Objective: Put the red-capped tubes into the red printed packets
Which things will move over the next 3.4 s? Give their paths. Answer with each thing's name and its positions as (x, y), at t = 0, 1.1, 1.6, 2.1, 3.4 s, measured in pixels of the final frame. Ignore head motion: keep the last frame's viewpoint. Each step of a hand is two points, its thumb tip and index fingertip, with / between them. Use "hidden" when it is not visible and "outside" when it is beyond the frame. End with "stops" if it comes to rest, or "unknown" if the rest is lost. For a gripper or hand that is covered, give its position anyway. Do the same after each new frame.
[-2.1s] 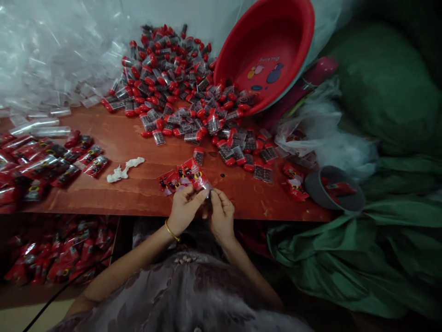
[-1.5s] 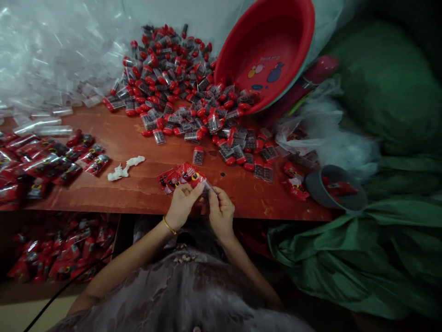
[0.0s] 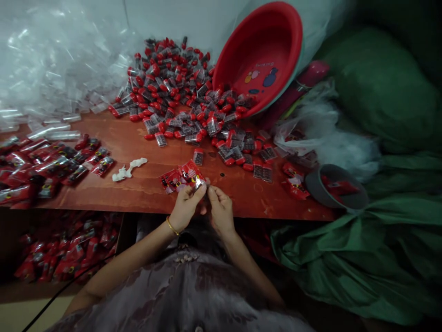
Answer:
crumpled white tissue: (128, 170) (128, 170) (128, 170) (139, 164) (142, 166)
red printed packet: (195, 177) (98, 154) hidden hidden hidden
left hand: (206, 185)/(210, 187) (117, 144)/(128, 157) (130, 173)/(117, 171) (140, 165)/(135, 165) (167, 170)/(165, 158)
right hand: (208, 189)/(202, 190) (250, 208)/(243, 211) (249, 203)/(244, 206) (247, 202)/(244, 205) (245, 200)/(243, 204)

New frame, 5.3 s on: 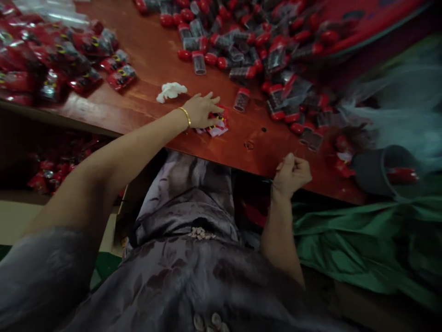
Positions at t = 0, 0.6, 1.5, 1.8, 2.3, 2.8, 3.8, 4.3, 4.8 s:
red-capped tube: (242, 100) (242, 100) (242, 100) (242, 100) (242, 100) (242, 100) (252, 103) (252, 137) (255, 137)
red printed packet: hidden hidden hidden hidden (222, 111) (230, 107) (227, 88) (243, 103) (244, 104)
left hand: (218, 125)/(223, 116) (217, 120)/(223, 105) (226, 120)/(221, 104) (222, 120)/(221, 112) (221, 112)/(225, 106) (233, 115)/(229, 119) (231, 85)/(221, 99) (255, 90)/(234, 111) (256, 95)/(239, 111)
right hand: (291, 155)/(286, 162) (301, 154)/(291, 162) (304, 157)/(293, 166) (296, 156)/(286, 163) (287, 145)/(278, 149) (236, 117)/(229, 130) (250, 111)/(249, 112) (258, 139)/(252, 152) (257, 141)/(251, 151)

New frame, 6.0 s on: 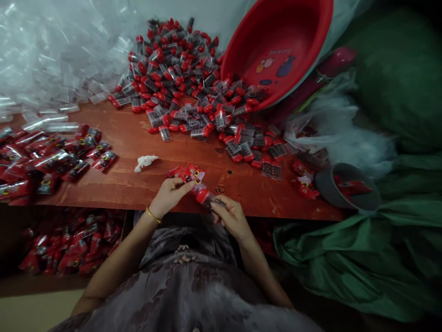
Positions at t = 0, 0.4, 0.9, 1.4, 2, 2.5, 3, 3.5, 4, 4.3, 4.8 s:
crumpled white tissue: (146, 162) (146, 162) (146, 162) (146, 162) (146, 162) (146, 162) (146, 162) (146, 162) (156, 155) stops
red printed packet: (195, 177) (198, 178) (196, 176) (195, 174) (195, 177) (194, 179) (114, 161) hidden hidden hidden hidden
left hand: (198, 184)/(196, 189) (206, 190)/(205, 189) (203, 186)/(205, 187) (201, 181)/(202, 187) (206, 179)/(206, 180) (206, 182)/(212, 187) (119, 155)/(125, 160) (135, 156)/(129, 151) (151, 156)/(152, 153) (199, 174)/(195, 168) (190, 171)/(192, 168)
right hand: (210, 204)/(212, 209) (209, 197)/(209, 204) (201, 196)/(199, 203) (203, 195)/(201, 199) (200, 196)/(199, 197) (202, 194)/(200, 200) (221, 153)/(227, 144) (220, 162)/(224, 154) (221, 162)/(224, 154) (221, 161)/(224, 154) (214, 165)/(214, 159)

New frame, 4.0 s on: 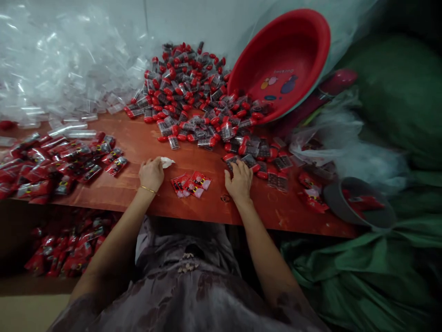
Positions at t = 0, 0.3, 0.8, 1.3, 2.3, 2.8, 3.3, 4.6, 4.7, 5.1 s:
red-capped tube: (231, 161) (231, 161) (234, 162) (234, 162) (223, 198) (222, 195) (217, 189) (219, 191) (217, 189) (214, 187)
red printed packet: hidden hidden (197, 181) (206, 180) (203, 180) (207, 183) (201, 176) (205, 175) (203, 176) (198, 176)
left hand: (160, 163)/(161, 160) (205, 182)/(201, 176) (197, 179)/(199, 176) (210, 178)/(207, 179) (202, 172)/(202, 177) (211, 179)/(207, 182) (211, 179)/(206, 179) (215, 186)/(212, 184) (214, 184)/(212, 184) (212, 178)/(212, 183)
right hand: (226, 171)/(229, 163) (227, 170)/(229, 163) (220, 174)/(220, 168) (214, 179)/(209, 189) (229, 201)/(222, 190) (230, 202)/(227, 183) (215, 195)/(222, 176) (219, 194)/(215, 191) (217, 192)/(212, 191) (210, 188)/(207, 186)

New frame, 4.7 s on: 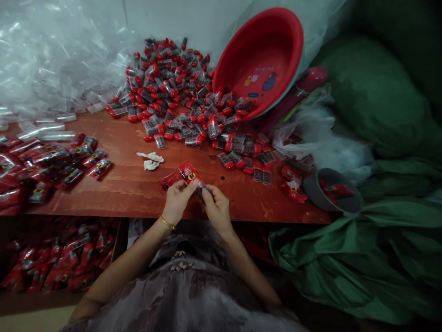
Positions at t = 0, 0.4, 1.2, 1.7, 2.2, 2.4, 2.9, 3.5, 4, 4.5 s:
red printed packet: (189, 174) (184, 175) (186, 177) (185, 178) (178, 182) (137, 171) hidden hidden hidden hidden
red-capped tube: hidden hidden hidden hidden hidden hidden (214, 174) (219, 178) (219, 178) (221, 183)
left hand: (200, 182)/(198, 182) (198, 176)/(198, 181) (199, 173)/(198, 175) (204, 181)/(205, 183) (193, 181)/(198, 184) (148, 163)/(153, 168) (193, 183)/(188, 174) (184, 181)/(189, 175) (193, 178)/(188, 182) (192, 176)/(188, 182)
right hand: (204, 190)/(200, 189) (196, 186)/(194, 184) (197, 191)/(194, 193) (195, 193)/(193, 196) (182, 192)/(189, 199) (194, 169)/(196, 167) (213, 182)/(211, 176) (196, 183)/(192, 179) (197, 180)/(192, 183) (232, 186)/(228, 179)

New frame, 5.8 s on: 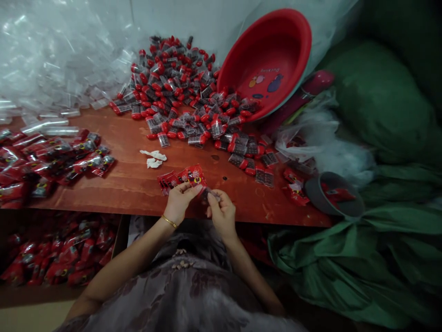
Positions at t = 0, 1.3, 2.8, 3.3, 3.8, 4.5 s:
red-capped tube: (210, 195) (200, 192) hidden hidden hidden hidden
red printed packet: (196, 177) (189, 177) (85, 184) stops
left hand: (205, 187)/(200, 185) (200, 183)/(197, 192) (185, 179)/(189, 173) (197, 177)/(192, 178) (197, 176)/(189, 179) (199, 180)/(194, 184)
right hand: (210, 195)/(209, 195) (194, 195)/(193, 196) (198, 187)/(199, 179) (199, 179)/(195, 187) (216, 179)/(224, 179) (200, 183)/(196, 188)

